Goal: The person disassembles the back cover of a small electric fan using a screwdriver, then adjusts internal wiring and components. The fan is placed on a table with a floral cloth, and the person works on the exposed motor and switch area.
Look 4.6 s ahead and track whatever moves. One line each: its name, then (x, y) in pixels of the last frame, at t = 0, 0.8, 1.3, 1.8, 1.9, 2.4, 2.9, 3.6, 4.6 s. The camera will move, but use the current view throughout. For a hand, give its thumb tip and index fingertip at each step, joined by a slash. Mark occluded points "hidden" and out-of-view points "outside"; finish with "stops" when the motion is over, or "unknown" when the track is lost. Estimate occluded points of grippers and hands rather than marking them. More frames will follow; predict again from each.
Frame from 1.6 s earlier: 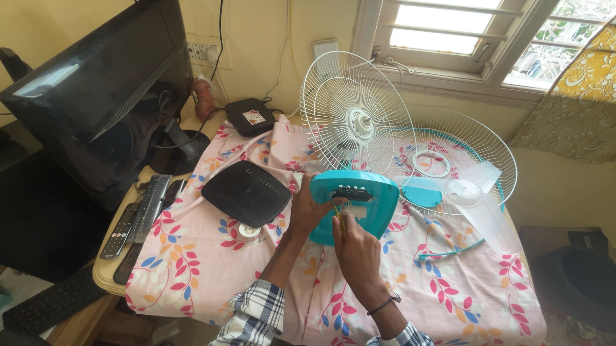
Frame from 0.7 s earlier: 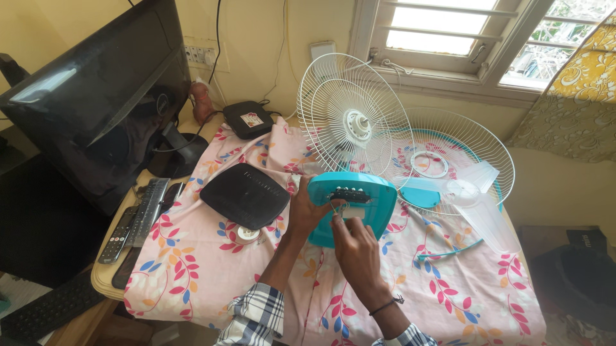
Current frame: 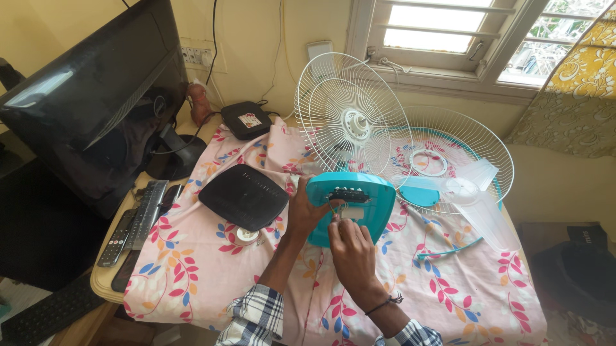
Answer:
yellow-handled screwdriver: (337, 218) (348, 224) (360, 241) (363, 232) (362, 232) (349, 218) (346, 220) (333, 221) (407, 229)
left hand: (342, 202)/(319, 179) (342, 201)/(318, 178) (340, 202)/(309, 165) (339, 201)/(316, 172) stops
right hand: (338, 233)/(334, 220) (354, 237)/(356, 227) (372, 241)/(366, 239) (377, 240)/(372, 233) (376, 240)/(369, 234) (355, 230)/(359, 219) (350, 230)/(356, 220) (339, 246)/(335, 225) (420, 238)/(415, 232)

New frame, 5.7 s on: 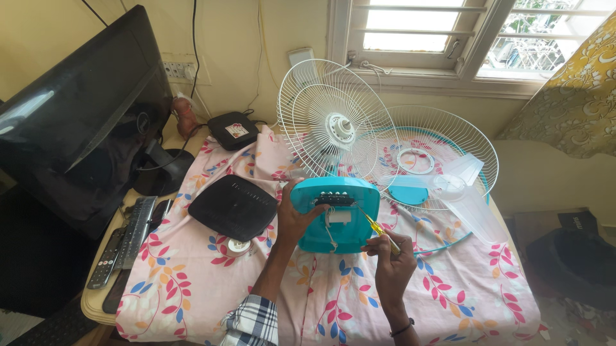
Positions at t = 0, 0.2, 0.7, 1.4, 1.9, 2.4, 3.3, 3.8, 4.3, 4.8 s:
yellow-handled screwdriver: (378, 230) (377, 230) (367, 225) (365, 227) (365, 225) (369, 228) (365, 221) (363, 228) (369, 222) (365, 222)
right hand: (384, 236)/(383, 235) (382, 236)/(382, 233) (366, 240)/(371, 228) (370, 247)/(363, 228) (365, 242)/(367, 225) (372, 246)/(364, 223) (372, 247)/(366, 219) (368, 248)/(359, 222) (372, 234)/(374, 220) (368, 236)/(365, 220)

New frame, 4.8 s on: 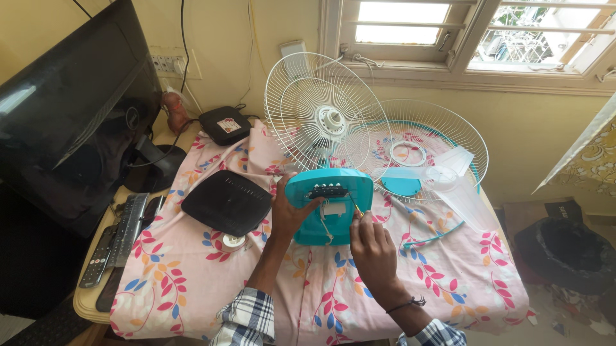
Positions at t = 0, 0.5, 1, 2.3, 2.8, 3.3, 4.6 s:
yellow-handled screwdriver: (359, 213) (364, 219) (370, 231) (325, 218) (325, 219) (324, 218) (316, 222)
right hand: (362, 227)/(359, 212) (366, 234)/(361, 214) (372, 239)/(375, 231) (328, 228)/(332, 216) (327, 228)/(331, 215) (326, 228)/(330, 215) (314, 233)/(321, 222)

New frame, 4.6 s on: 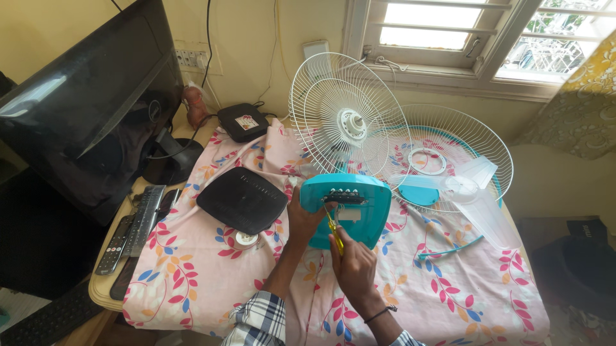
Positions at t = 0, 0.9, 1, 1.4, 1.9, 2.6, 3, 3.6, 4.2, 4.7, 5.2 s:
right hand: (331, 238)/(338, 227) (326, 236)/(332, 223) (328, 237)/(333, 225) (331, 248)/(325, 226) (330, 237)/(335, 224) (327, 238)/(336, 222) (340, 246)/(334, 225) (343, 238)/(352, 225) (342, 234)/(341, 218) (335, 234)/(337, 217) (338, 246)/(330, 220)

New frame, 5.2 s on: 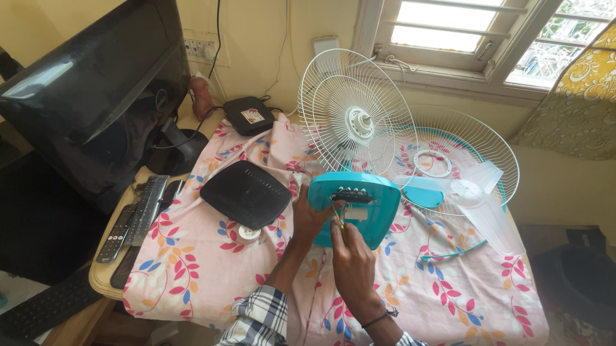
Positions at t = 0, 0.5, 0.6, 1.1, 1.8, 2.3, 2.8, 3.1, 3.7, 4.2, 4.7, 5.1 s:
yellow-handled screwdriver: (341, 223) (338, 225) (339, 222) (343, 227) (344, 218) (338, 221) (341, 221) (390, 234) (354, 242) (359, 244) (372, 248) (383, 252)
left hand: (343, 201)/(322, 186) (343, 202)/(321, 185) (343, 202)/(321, 186) (343, 202)/(321, 187) (343, 202)/(321, 187) (343, 202)/(321, 187) (344, 202)/(320, 185) (341, 201)/(321, 185) (335, 201)/(310, 182) (327, 202)/(330, 194) (332, 203)/(332, 196) (330, 206)/(330, 196)
right hand: (343, 244)/(337, 218) (335, 234)/(342, 221) (338, 234)/(341, 225) (344, 242)/(338, 224) (341, 224)/(346, 222) (337, 239)/(334, 227) (339, 231)/(344, 220) (382, 231)/(390, 224) (350, 242)/(354, 233) (353, 244)/(357, 235) (396, 239)/(405, 239) (396, 236)/(402, 232)

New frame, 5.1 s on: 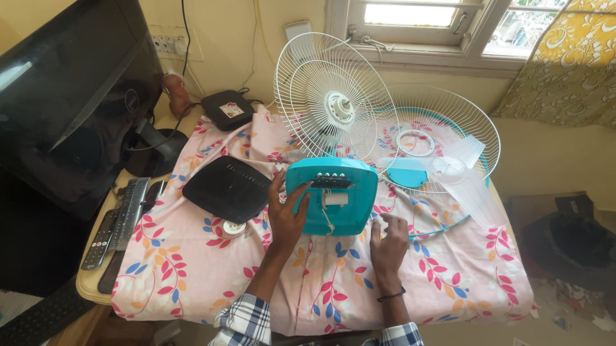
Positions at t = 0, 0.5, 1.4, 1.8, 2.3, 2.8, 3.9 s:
yellow-handled screwdriver: (362, 237) (376, 241) stops
left hand: (308, 195)/(307, 185) (303, 193)/(306, 184) (302, 188)/(305, 180) (298, 187)/(300, 183) (305, 181)/(296, 193) (305, 188)/(301, 180) (307, 187)/(305, 190)
right hand: (376, 221)/(381, 217) (341, 206)/(343, 200) (337, 216)/(339, 205) (336, 218)/(339, 206) (335, 218)/(339, 207) (337, 217)/(342, 204) (337, 215)/(346, 201)

